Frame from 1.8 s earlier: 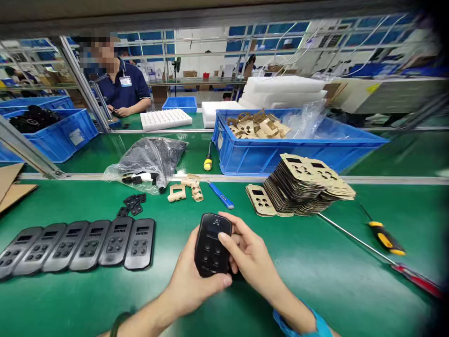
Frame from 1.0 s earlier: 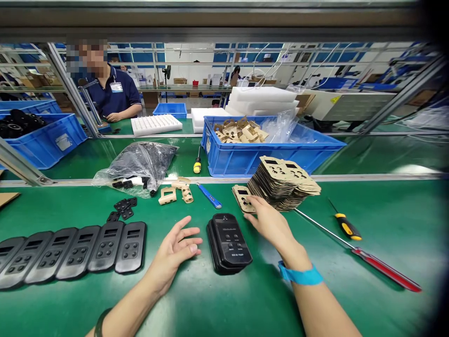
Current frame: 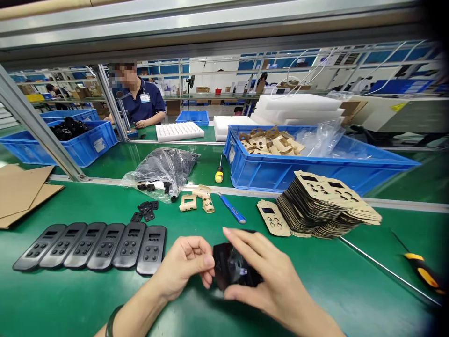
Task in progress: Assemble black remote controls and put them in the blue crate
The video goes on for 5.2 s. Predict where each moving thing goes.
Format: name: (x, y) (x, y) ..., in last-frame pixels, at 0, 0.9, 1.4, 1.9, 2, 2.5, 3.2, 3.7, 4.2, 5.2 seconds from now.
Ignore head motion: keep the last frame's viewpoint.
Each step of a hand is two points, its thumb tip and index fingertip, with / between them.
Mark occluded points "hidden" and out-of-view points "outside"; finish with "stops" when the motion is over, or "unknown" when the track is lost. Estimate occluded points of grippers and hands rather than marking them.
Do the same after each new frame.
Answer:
black adhesive faceplate: (236, 266) (299, 239) (266, 298) (243, 281) (232, 282) (217, 300) (215, 302) (218, 309) (223, 305) (267, 255)
black remote housing: (152, 250) (157, 245) (178, 291) (204, 305) (207, 304) (217, 304) (216, 308) (219, 315) (226, 313) (274, 265)
left hand: (217, 256)/(210, 263) (169, 260)/(162, 236) (189, 296)/(171, 247) (191, 281)/(194, 261) (193, 280)/(195, 260) (197, 278)/(197, 259) (201, 286)/(200, 259) (212, 300)/(200, 259) outside/(203, 259) (214, 326)/(218, 293)
right hand: (224, 288)/(222, 232) (318, 236)/(279, 212) (295, 276)/(243, 229) (245, 253)/(238, 228) (237, 257)/(231, 232) (222, 272)/(212, 246) (219, 275)/(211, 244) (220, 278)/(212, 251) (222, 275)/(215, 249) (277, 234)/(271, 227)

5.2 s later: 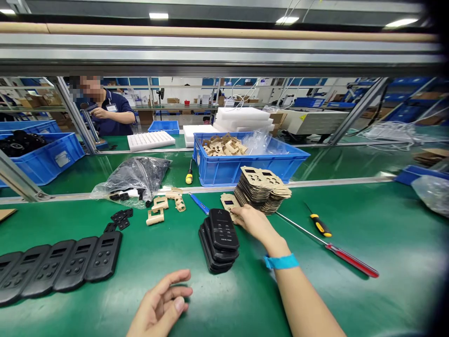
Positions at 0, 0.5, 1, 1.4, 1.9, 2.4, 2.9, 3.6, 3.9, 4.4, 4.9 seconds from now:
black adhesive faceplate: (231, 205) (191, 251) (173, 299) (175, 292) (254, 214) (223, 247) (189, 284) (167, 296) (165, 301) stops
black remote housing: (103, 256) (103, 256) (103, 256) (103, 256) (103, 256) (114, 257) (142, 293) (160, 301) (163, 302) stops
tan backing paper: hidden hidden hidden hidden (168, 263) (167, 220) stops
left hand: (182, 295)/(188, 273) (165, 267)/(171, 261) (166, 316)/(156, 313) (168, 293)/(175, 296) (165, 256)/(162, 259) (118, 271)/(112, 250) (138, 291)/(135, 265) (145, 294)/(149, 280) (148, 294)/(152, 276) (153, 293)/(157, 274) (151, 292)/(156, 273)
right hand: (235, 219)/(230, 214) (209, 230)/(199, 219) (170, 325)/(153, 279) (180, 319)/(166, 273) (267, 218)/(243, 197) unknown

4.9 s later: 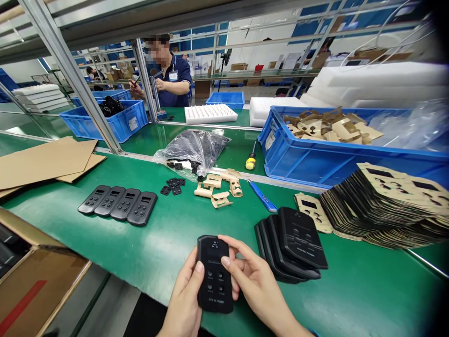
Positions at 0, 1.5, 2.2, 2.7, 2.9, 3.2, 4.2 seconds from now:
black adhesive faceplate: (215, 273) (215, 263) (309, 231) (304, 235) stops
black remote housing: (214, 274) (216, 265) (310, 234) (304, 238) stops
black adhesive faceplate: (312, 212) (312, 212) (312, 212) (315, 205) (363, 213) (257, 268) (321, 232)
left hand: (202, 259)/(204, 243) (236, 296)/(218, 248) (201, 257)/(211, 245) unknown
right hand: (221, 254)/(216, 237) (221, 253)/(221, 239) (321, 214)/(308, 203) (312, 219)/(303, 215) (365, 215)/(349, 209) (294, 253)/(273, 241) (336, 247)/(302, 202)

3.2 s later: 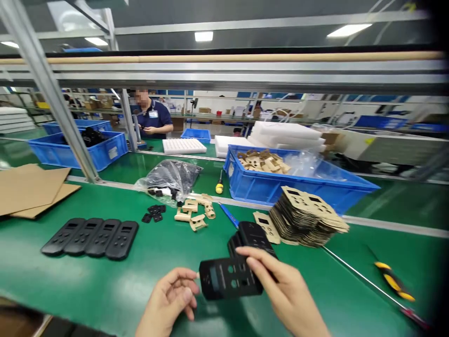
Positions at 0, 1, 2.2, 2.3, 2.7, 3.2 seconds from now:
black adhesive faceplate: (230, 278) (264, 238) (199, 275) (190, 288) (186, 291) (187, 295)
black remote housing: (122, 240) (122, 240) (181, 292) (184, 292) stops
tan backing paper: hidden (171, 222) (166, 212) stops
left hand: (194, 288)/(195, 281) (179, 239)/(182, 229) (171, 280)/(173, 266) (170, 279)/(173, 267) (172, 280)/(173, 267) (176, 284)/(177, 266)
right hand: (251, 257)/(238, 252) (270, 245)/(253, 218) (202, 258)/(200, 244) (195, 267)/(193, 252) (191, 274)/(189, 258) (191, 276)/(188, 256)

